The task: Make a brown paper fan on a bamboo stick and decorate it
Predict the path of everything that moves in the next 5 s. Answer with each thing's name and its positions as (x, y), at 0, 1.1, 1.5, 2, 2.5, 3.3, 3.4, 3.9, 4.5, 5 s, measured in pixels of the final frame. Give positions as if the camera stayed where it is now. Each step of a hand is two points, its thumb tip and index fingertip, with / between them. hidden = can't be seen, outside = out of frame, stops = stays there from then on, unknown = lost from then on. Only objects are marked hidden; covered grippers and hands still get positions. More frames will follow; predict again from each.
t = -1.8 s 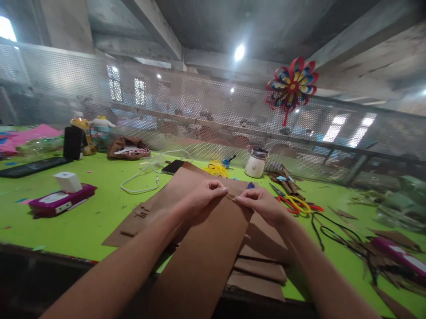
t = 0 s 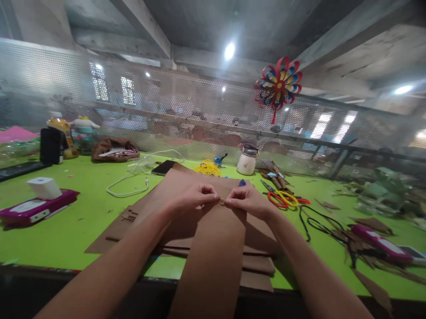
long brown paper strip: (214, 257) (212, 251) (223, 258) (226, 257) (226, 255) (231, 258) (231, 260) (232, 255) stops
left hand: (222, 198)/(216, 204) (219, 201)/(212, 205) (215, 200)/(213, 203) (218, 202)/(210, 207) (222, 203)/(214, 207) (219, 208)/(211, 211) (219, 208)/(211, 212) (217, 186)/(212, 203) (223, 206)/(215, 209) (221, 206)/(212, 211)

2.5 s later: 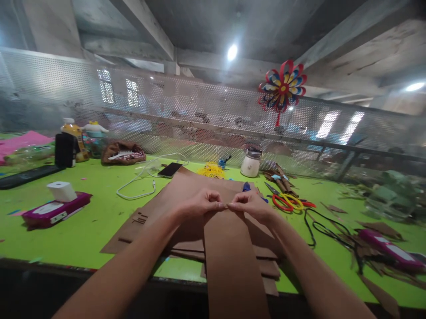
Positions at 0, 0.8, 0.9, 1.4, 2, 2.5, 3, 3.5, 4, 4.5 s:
long brown paper strip: (232, 259) (237, 262) (237, 263) (238, 259) (241, 258) (239, 259) (240, 264) (238, 258) (218, 273) (301, 270)
left hand: (228, 208)/(220, 211) (225, 212)/(217, 215) (225, 213)/(217, 216) (223, 191)/(218, 207) (229, 211)/(221, 213) (227, 210)/(218, 215) (230, 213)/(222, 218) (222, 206)/(219, 204) (227, 215)/(228, 219) (217, 184)/(223, 195)
right hand: (230, 207)/(233, 212) (235, 207)/(239, 214) (235, 208)/(238, 214) (237, 205)/(239, 209) (236, 208)/(234, 209) (231, 208)/(233, 214) (229, 210)/(235, 218) (245, 187)/(237, 192) (228, 208)/(228, 210) (229, 206)/(229, 207)

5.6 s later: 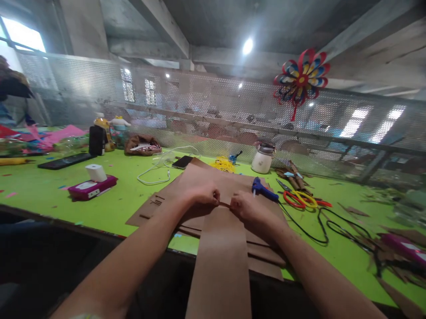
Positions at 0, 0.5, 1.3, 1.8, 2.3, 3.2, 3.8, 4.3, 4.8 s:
long brown paper strip: (222, 259) (215, 268) (219, 259) (213, 257) (220, 249) (231, 247) (241, 247) (245, 244) (221, 244)
left hand: (218, 206)/(217, 207) (216, 206)/(214, 207) (221, 200)/(216, 206) (225, 202)/(220, 208) (225, 200)/(227, 204) (223, 199)/(219, 208) (223, 196)/(217, 205) (221, 195)/(221, 198) (228, 204)/(226, 209)
right hand: (233, 209)/(234, 212) (232, 211)/(235, 214) (235, 208)/(232, 211) (233, 206)/(227, 197) (228, 202)/(231, 207) (234, 199)/(234, 203) (241, 192)/(242, 200) (243, 191)/(235, 185) (233, 195)/(233, 199)

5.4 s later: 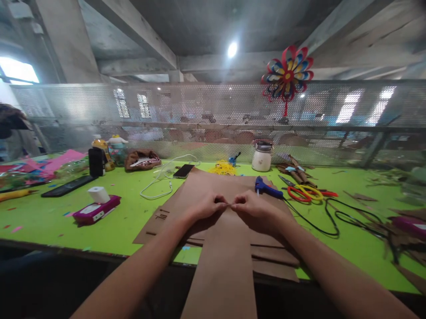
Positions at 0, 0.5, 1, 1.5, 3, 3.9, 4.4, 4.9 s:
long brown paper strip: (225, 261) (233, 267) (236, 272) (236, 270) (238, 258) (240, 255) stops
left hand: (227, 206)/(227, 208) (225, 209)/(227, 208) (224, 209)/(225, 211) (219, 209)/(220, 212) (229, 204)/(227, 209) (232, 205)/(233, 212) (235, 204)/(233, 210) (234, 202)/(231, 210)
right hand: (234, 209)/(236, 212) (236, 210)/(235, 212) (238, 210)/(236, 213) (239, 211)/(238, 213) (242, 204)/(236, 201) (236, 206)/(237, 210) (237, 203)/(237, 206) (240, 202)/(240, 206)

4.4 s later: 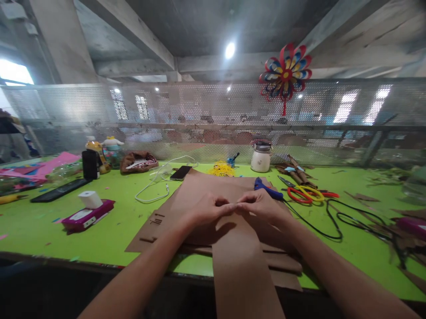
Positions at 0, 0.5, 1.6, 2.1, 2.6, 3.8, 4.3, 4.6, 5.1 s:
long brown paper strip: (240, 261) (241, 263) (244, 261) (240, 261) (224, 256) (236, 275) (235, 276) (233, 265) (239, 267)
left hand: (234, 208)/(232, 214) (232, 206)/(229, 214) (224, 209)/(218, 215) (230, 220)/(236, 218) unknown
right hand: (236, 207)/(236, 210) (239, 206)/(239, 210) (249, 200)/(242, 200) (235, 213)/(231, 212) (231, 214)/(243, 219) (242, 215)/(242, 218) (243, 218)/(242, 218) (243, 211)/(240, 213) (241, 209)/(239, 213)

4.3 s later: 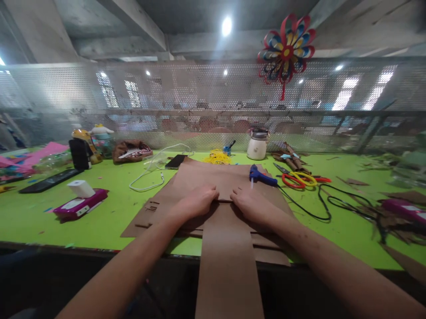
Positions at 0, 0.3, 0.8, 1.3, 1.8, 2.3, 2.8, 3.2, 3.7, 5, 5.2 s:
long brown paper strip: (228, 257) (226, 247) (231, 249) (227, 251) (227, 248) (229, 248) (227, 248) (226, 246) (228, 242) (209, 227) (206, 238)
left hand: (213, 201)/(215, 206) (220, 188)/(214, 200) (222, 197)/(211, 204) unknown
right hand: (236, 204)/(235, 204) (237, 198)/(234, 199) (235, 196)/(233, 199) (226, 198)/(228, 206) (230, 196)/(234, 203) (227, 199)/(228, 206) (227, 199)/(232, 208) (232, 197)/(243, 206) (235, 193)/(235, 201) (227, 197)/(231, 202) (225, 199)/(231, 204)

